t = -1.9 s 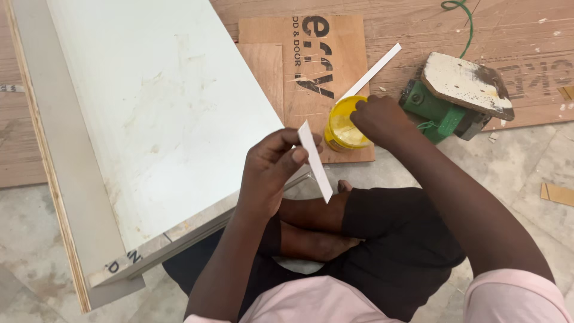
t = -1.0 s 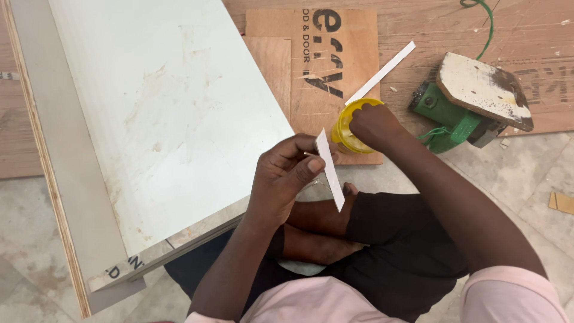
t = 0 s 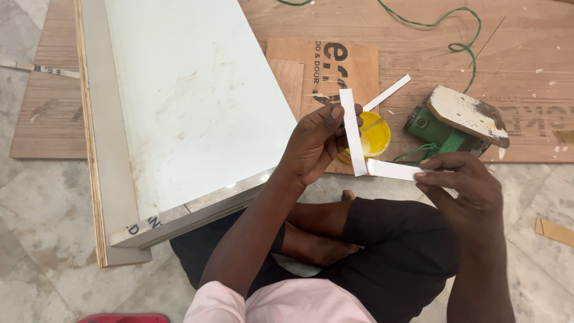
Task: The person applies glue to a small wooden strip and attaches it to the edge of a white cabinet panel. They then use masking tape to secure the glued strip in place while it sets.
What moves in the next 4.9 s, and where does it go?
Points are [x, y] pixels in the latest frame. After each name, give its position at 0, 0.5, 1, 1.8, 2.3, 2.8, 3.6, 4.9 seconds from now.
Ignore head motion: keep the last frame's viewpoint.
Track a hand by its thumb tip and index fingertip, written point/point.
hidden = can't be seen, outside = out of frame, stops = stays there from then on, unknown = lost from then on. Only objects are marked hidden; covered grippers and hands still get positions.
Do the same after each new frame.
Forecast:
short edge-banding strip: [352, 132] [352, 137] [346, 125] [345, 132] [342, 134] [340, 138] [337, 140] [336, 136]
white glue spreader strip: [404, 172] [397, 163] [400, 165] [379, 154] [368, 159] [378, 148] [373, 152] [402, 165]
left hand: [337, 107]/[357, 108] [334, 111]/[357, 112] [340, 127]/[336, 112] [339, 146]/[331, 123] [337, 148]/[328, 126] [333, 152]/[326, 129] [331, 152]/[325, 128] [322, 143]/[322, 122]
right hand: [418, 186]/[421, 173] [413, 174]/[412, 167] [405, 196]/[410, 176] [381, 187]/[384, 165] [376, 189]/[377, 169] [387, 178]/[390, 158] [388, 180]/[386, 162] [409, 187]/[413, 168]

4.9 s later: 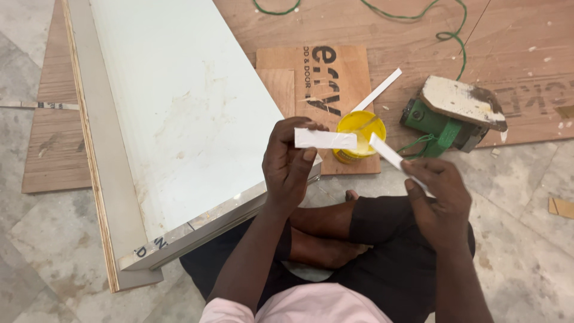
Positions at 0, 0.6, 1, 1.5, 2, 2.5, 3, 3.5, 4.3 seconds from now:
short edge-banding strip: [326, 139] [324, 140] [321, 141] [325, 140] [327, 141] [300, 163] [306, 192] [295, 186] outside
white glue spreader strip: [396, 160] [375, 153] [386, 151] [365, 161] [358, 175] [398, 130] [361, 137] [359, 135] hidden
left hand: [313, 147]/[311, 126] [312, 149]/[311, 129] [310, 151]/[309, 130] [321, 154]/[311, 132] [324, 155]/[313, 136] [294, 174]/[285, 154] [302, 203]/[293, 185] [286, 196]/[279, 177] [93, 312]/[64, 322]
right hand: [406, 181]/[406, 161] [388, 178]/[388, 161] [396, 175]/[396, 156] [375, 189]/[376, 171] [371, 198]/[370, 183] [421, 138]/[420, 132] [380, 133]/[375, 131] [371, 128]/[370, 127] [262, 208]/[259, 208]

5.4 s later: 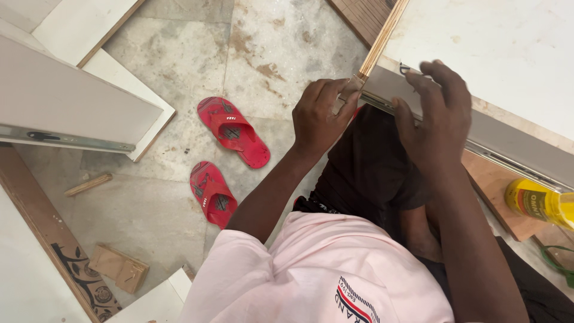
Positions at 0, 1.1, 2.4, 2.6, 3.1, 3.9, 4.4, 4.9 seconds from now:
left hand: [355, 95]/[346, 81] [359, 91]/[353, 81] [360, 89]/[355, 79] [360, 88]/[354, 80] [358, 88]/[351, 76] [335, 108]/[337, 104] [336, 107]/[337, 103] [342, 108]/[340, 93]
right hand: [398, 102]/[411, 82] [369, 90]/[381, 72] [368, 85]/[381, 74] [369, 85]/[379, 74] [368, 87]/[380, 73] [363, 86]/[376, 73] [361, 84]/[377, 72] [347, 106]/[378, 53]

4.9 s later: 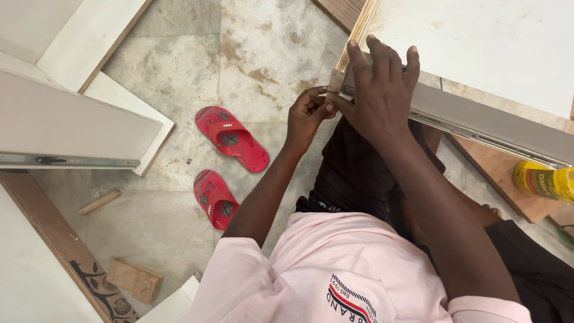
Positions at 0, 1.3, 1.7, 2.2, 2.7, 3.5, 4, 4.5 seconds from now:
short edge-banding strip: [334, 88] [338, 87] [339, 84] [339, 83] stops
left hand: [330, 104]/[327, 89] [332, 98]/[334, 86] [332, 99]/[333, 86] [333, 97]/[334, 84] [336, 98]/[337, 85] [337, 95]/[338, 83] [335, 93]/[332, 90] [334, 93]/[338, 97]
right hand: [333, 101]/[357, 46] [332, 97]/[367, 42] [336, 92]/[368, 40] [337, 86]/[369, 32] [341, 81]/[377, 29] [345, 73]/[374, 30] [351, 68]/[359, 46] [351, 67]/[353, 59]

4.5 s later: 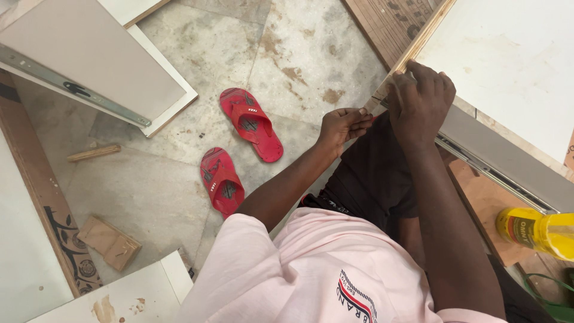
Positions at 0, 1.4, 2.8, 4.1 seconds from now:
right hand: [393, 88]/[397, 81] [386, 88]/[399, 75] [374, 93]/[398, 69] [378, 100]/[399, 75]

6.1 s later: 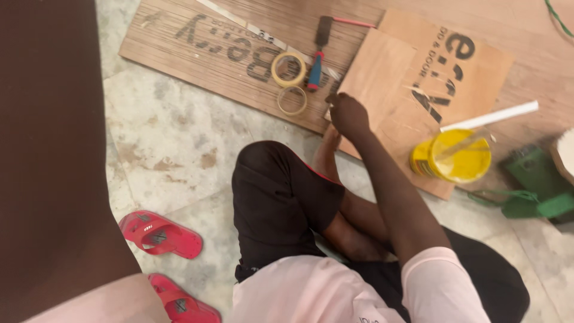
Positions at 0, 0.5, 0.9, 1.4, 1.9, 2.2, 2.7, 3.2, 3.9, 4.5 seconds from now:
short edge-banding strip: hidden hidden hidden [229, 153] [228, 179] [195, 195] stops
white plywood cabinet drawer: hidden hidden hidden [313, 57] [302, 83] [278, 82] stops
thin masking tape roll: [291, 100] [291, 108] [420, 128] [343, 127] [322, 123] [362, 138] [348, 137] [374, 137] [355, 118] [350, 101]
right hand: [333, 107]/[328, 101] [301, 124]/[300, 119] [405, 138]/[409, 132] [336, 151]/[346, 148] [322, 153]/[335, 145] [352, 171]/[362, 159] [357, 163]/[355, 151] [425, 136]/[402, 126] [397, 106]/[384, 105] [357, 129]/[371, 108]

